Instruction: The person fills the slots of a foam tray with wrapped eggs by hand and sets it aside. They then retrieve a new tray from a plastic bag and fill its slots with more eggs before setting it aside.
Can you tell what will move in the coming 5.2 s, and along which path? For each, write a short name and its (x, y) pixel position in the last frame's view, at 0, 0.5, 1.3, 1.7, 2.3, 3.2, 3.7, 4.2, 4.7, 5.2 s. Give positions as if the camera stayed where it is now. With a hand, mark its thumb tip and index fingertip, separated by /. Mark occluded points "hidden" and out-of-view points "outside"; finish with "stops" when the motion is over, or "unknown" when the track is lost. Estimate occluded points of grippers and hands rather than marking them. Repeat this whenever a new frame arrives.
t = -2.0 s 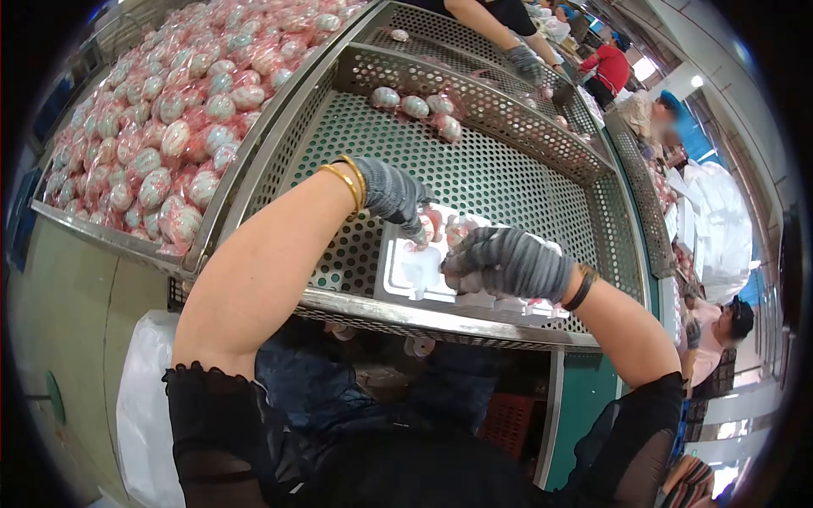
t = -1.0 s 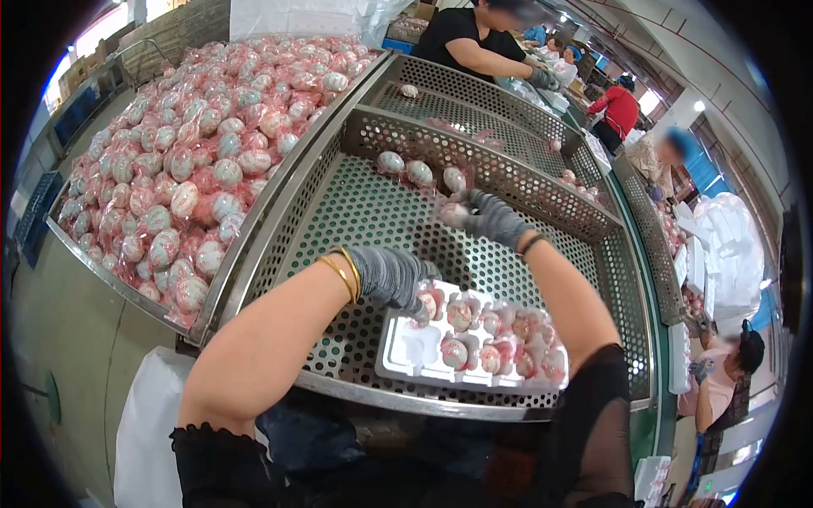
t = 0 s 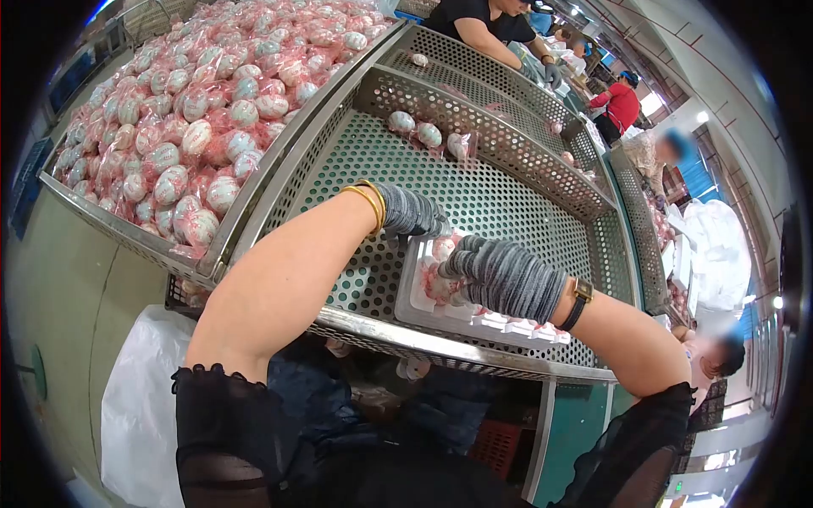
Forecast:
white foam egg tray: (485, 295) (485, 295) (498, 292) (607, 247) (678, 355) (639, 360) hidden hidden hidden hidden
egg in red-printed plastic wrap: (440, 286) (442, 286) (419, 277) (550, 202) hidden hidden hidden hidden hidden hidden
egg in red-printed plastic wrap: (443, 249) (443, 249) (434, 243) (580, 163) hidden hidden hidden hidden hidden hidden
egg in red-printed plastic wrap: hidden hidden (453, 288) (588, 240) hidden hidden hidden hidden hidden hidden
large translucent plastic bag: (142, 406) (142, 406) (142, 406) (142, 406) (142, 406) (142, 406) (142, 406) (142, 406) (177, 433) (175, 438)
left hand: (444, 231)/(443, 233) (431, 238)/(435, 235) (439, 224)/(429, 235) (479, 158)/(491, 167) (490, 204)/(481, 191) (515, 262)/(504, 239) unknown
right hand: (461, 288)/(445, 273) (439, 274)/(434, 267) (560, 315)/(541, 310) (651, 305)/(658, 270) (669, 410)/(667, 396) (608, 394)/(618, 396) (605, 381)/(608, 381) (585, 347)/(592, 338) (538, 303)/(545, 292) (526, 294)/(532, 283)

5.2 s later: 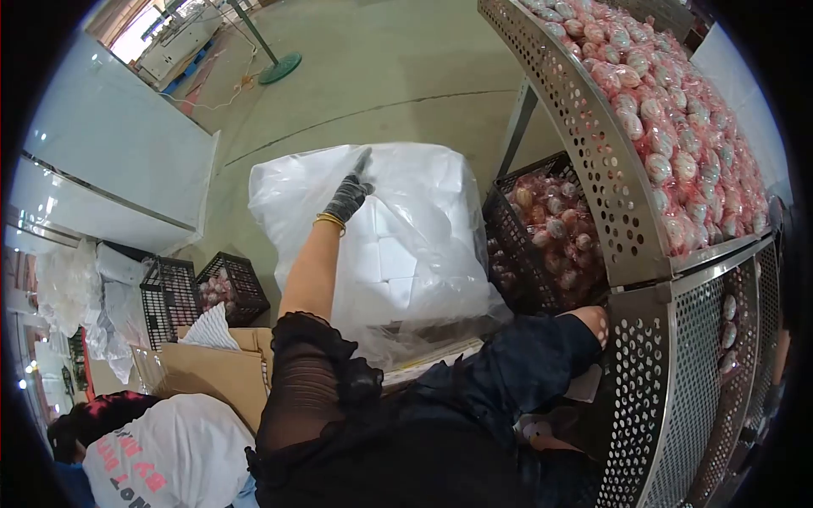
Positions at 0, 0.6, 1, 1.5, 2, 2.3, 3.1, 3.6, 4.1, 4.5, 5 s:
large translucent plastic bag: (375, 241) (383, 232) (389, 217) (397, 215) (408, 205) (430, 207) (442, 198) (491, 219) hidden hidden hidden
flat white foam lid: hidden hidden hidden hidden hidden hidden hidden hidden (503, 198) hidden (704, 484)
left hand: (372, 186)/(367, 156) (361, 246)/(348, 248) (378, 232)/(365, 235) (401, 221)/(390, 220) (500, 235)/(496, 228) (547, 268)/(546, 259) (599, 326)/(601, 317) (624, 329)/(623, 315) (691, 370)/(688, 339) unknown
right hand: (646, 487)/(652, 486) outside outside outside outside outside unknown

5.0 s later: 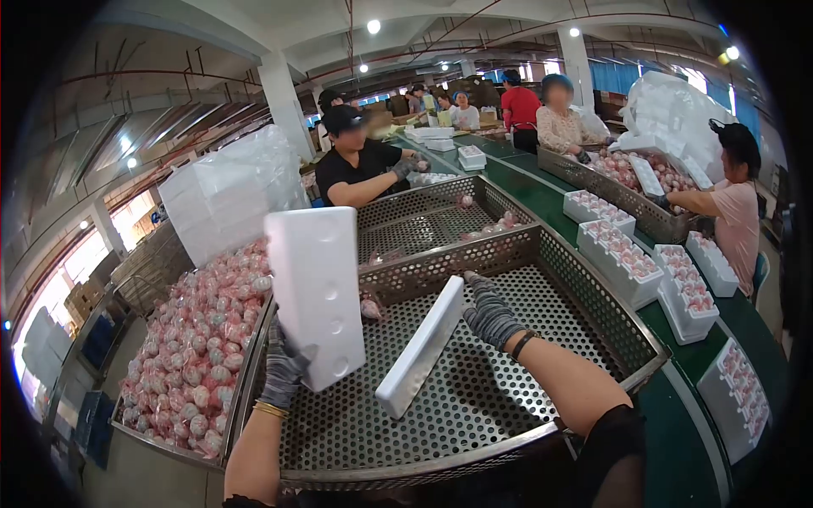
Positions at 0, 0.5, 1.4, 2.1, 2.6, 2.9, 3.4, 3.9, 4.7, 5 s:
white foam egg tray: (315, 295) (423, 370) (382, 439) (394, 434) (386, 443) stops
flat white foam lid: (422, 345) (447, 420) hidden hidden hidden hidden hidden hidden hidden hidden
egg in red-printed plastic wrap: (325, 319) (325, 319) (325, 319) (325, 319) (326, 320) (325, 323) (322, 329) (316, 344) (327, 427) (320, 433)
left hand: (319, 350)/(297, 310) (398, 416)/(403, 378) (355, 431)/(351, 417) (365, 419)/(371, 395) (332, 337)/(332, 317) (332, 333)/(314, 313) (330, 339)/(317, 321) (318, 355)/(320, 344) (330, 443)/(317, 421) (319, 449)/(316, 425)
right hand: (466, 305)/(466, 277) (478, 298)/(483, 298) (443, 411)/(470, 404) (451, 398)/(448, 384) (434, 417)/(455, 407) (438, 421)/(460, 409) (438, 423)/(462, 408) (440, 413)/(456, 405) (447, 416)/(464, 392) (446, 415)/(466, 390)

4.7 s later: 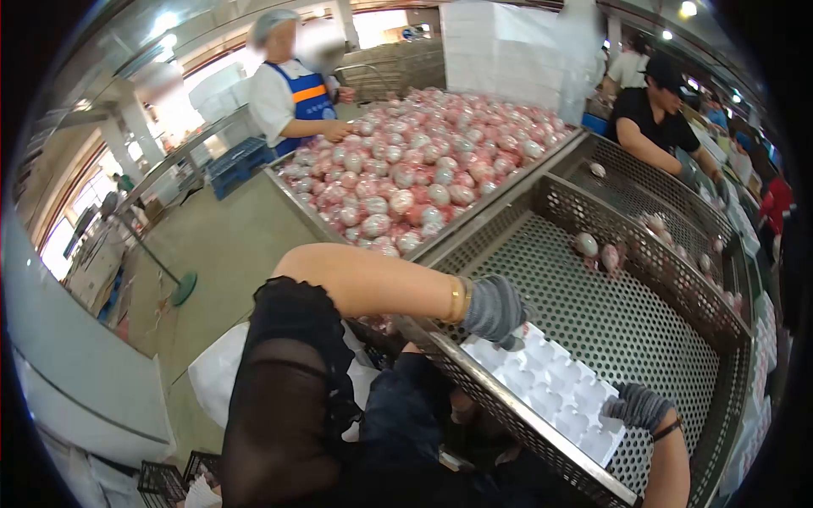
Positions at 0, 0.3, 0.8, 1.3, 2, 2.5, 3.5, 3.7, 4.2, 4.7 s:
egg in red-printed plastic wrap: (586, 244) (586, 244) (586, 244) (586, 244) (568, 268) (565, 328) (536, 346) (537, 357) stops
left hand: (513, 349)/(516, 318) (502, 347)/(514, 322) (502, 341)/(510, 326) (534, 301)/(533, 299) (570, 276)/(570, 265) (560, 356)/(584, 317) (536, 361)/(543, 335) (537, 372)/(543, 343) (541, 365)/(551, 345) (532, 361)/(548, 346)

